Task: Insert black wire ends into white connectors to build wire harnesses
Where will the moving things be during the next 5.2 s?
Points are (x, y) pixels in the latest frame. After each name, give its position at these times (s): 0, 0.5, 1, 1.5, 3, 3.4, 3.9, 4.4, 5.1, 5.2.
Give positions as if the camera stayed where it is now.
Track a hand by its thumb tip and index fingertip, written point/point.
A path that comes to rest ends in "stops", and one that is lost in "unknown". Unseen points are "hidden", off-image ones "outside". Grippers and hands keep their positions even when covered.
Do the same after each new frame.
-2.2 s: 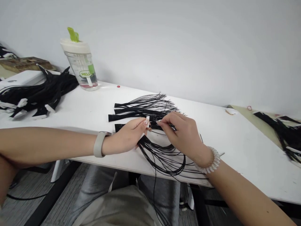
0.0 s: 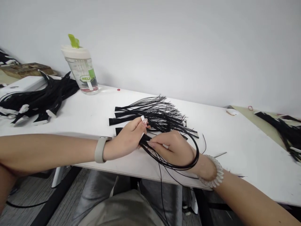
black wire harness with white connectors: (158, 156) (158, 159) (158, 159) (158, 160) (163, 152) (163, 154) (162, 150) (157, 144) (158, 149) (159, 147)
left hand: (149, 119)/(144, 132) (151, 122)/(149, 132) (152, 124)/(148, 134) (152, 124)/(148, 134) (152, 125)/(150, 138) (155, 128)/(150, 141) (152, 122)/(150, 134) (145, 115)/(144, 127) (147, 121)/(146, 133) (147, 120)/(146, 133)
right hand: (153, 143)/(162, 154) (154, 144)/(159, 150) (152, 143)/(157, 149) (151, 144)/(155, 148) (163, 127)/(163, 127) (162, 130)/(163, 133) (165, 127)/(166, 127) (173, 139)/(187, 147) (171, 134)/(172, 140) (184, 119)/(182, 122)

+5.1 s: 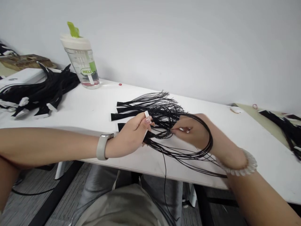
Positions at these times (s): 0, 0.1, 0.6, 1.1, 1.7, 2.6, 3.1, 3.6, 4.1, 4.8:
black wire harness with white connectors: (162, 146) (163, 145) (166, 151) (166, 154) (167, 156) (167, 155) (163, 148) (162, 155) (162, 158) (165, 144)
left hand: (152, 117)/(149, 129) (152, 117)/(150, 129) (156, 121)/(153, 134) (158, 122)/(154, 136) (158, 125)/(153, 138) (161, 126)/(155, 139) (153, 114)/(148, 126) (154, 118)/(153, 128) (155, 120)/(153, 130) (157, 120)/(154, 130)
right hand: (175, 131)/(176, 137) (190, 116)/(187, 119) (193, 108)/(192, 107) (169, 128)/(167, 133) (171, 129)/(165, 134) (167, 128)/(167, 129) (170, 141)/(182, 152) (157, 140)/(162, 149) (158, 142)/(160, 149) (233, 92)/(243, 76)

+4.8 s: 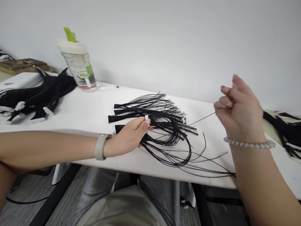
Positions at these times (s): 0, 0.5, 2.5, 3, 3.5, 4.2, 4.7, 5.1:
black wire harness with white connectors: (161, 144) (163, 148) (162, 142) (160, 152) (159, 157) (162, 148) (162, 152) (163, 155)
left hand: (153, 120)/(150, 130) (154, 124)/(151, 136) (148, 115)/(148, 126) (148, 120)/(146, 131) (148, 121)/(147, 133) (151, 125)/(149, 137) (151, 122)/(149, 136) (153, 124)/(147, 138)
right hand: (224, 92)/(232, 77) (167, 123)/(162, 122) (173, 124)/(182, 120) (157, 144)/(167, 155) (153, 145)/(157, 158) (216, 95)/(215, 88) (167, 126)/(166, 131) (166, 128)/(164, 132)

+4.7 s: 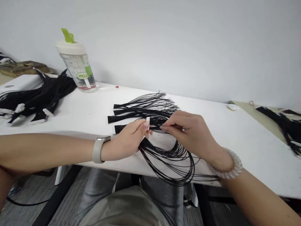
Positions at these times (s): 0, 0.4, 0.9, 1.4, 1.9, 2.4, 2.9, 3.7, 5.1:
black wire harness with white connectors: (162, 153) (162, 155) (162, 156) (162, 157) (163, 159) (162, 158) (161, 143) (159, 140) (158, 156)
left hand: (150, 121)/(148, 136) (152, 124)/(146, 139) (153, 125)/(148, 139) (153, 127)/(150, 141) (155, 128)/(150, 143) (154, 129)/(150, 143) (148, 117)/(148, 128) (145, 115)/(146, 126) (149, 119)/(150, 128)
right hand: (166, 126)/(165, 130) (165, 128)/(163, 132) (166, 128)/(161, 132) (165, 130)/(161, 134) (166, 131)/(160, 135) (166, 130)/(158, 134) (167, 125)/(177, 117) (179, 123)/(190, 134) (152, 142)/(157, 148)

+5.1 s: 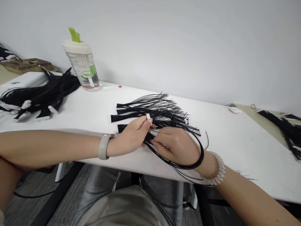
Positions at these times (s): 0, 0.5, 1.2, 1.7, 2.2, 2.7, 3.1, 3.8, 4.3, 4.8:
black wire harness with white connectors: (161, 156) (163, 143) (164, 149) (165, 150) (165, 151) (165, 152) (164, 141) (164, 156) (164, 144) (165, 147)
left hand: (153, 119)/(153, 128) (154, 121)/(153, 130) (156, 123)/(153, 136) (155, 125)/(153, 138) (156, 126)/(153, 139) (157, 126)/(154, 139) (150, 116)/(151, 127) (152, 120)/(149, 131) (153, 121)/(153, 131) (154, 124)/(154, 136)
right hand: (155, 142)/(159, 148) (191, 114)/(188, 115) (170, 123)/(170, 128) (168, 124)/(169, 129) (167, 126)/(168, 132) (168, 126)/(168, 131) (179, 124)/(196, 131) (157, 145)/(161, 154) (195, 118)/(196, 122) (214, 98)/(214, 87)

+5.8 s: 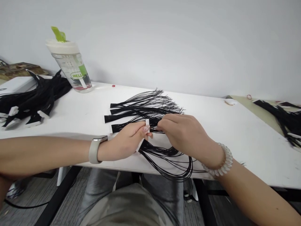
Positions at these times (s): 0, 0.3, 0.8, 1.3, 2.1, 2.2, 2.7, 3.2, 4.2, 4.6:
black wire harness with white connectors: (161, 151) (162, 152) (162, 153) (162, 155) (158, 137) (158, 141) (156, 155) (158, 156) (159, 160) (159, 159)
left hand: (150, 127)/(149, 140) (151, 129)/(150, 141) (151, 129)/(149, 141) (152, 131)/(150, 142) (143, 116)/(145, 125) (144, 118)/(145, 128) (147, 120)/(146, 131) (148, 122)/(144, 133) (150, 125)/(149, 134) (150, 125)/(149, 134)
right hand: (169, 127)/(166, 133) (169, 129)/(166, 135) (163, 128)/(163, 135) (161, 130)/(161, 137) (177, 129)/(194, 134) (167, 138)/(183, 143) (151, 144)/(155, 152) (153, 145)/(155, 153) (156, 147)/(160, 156) (156, 148)/(161, 158)

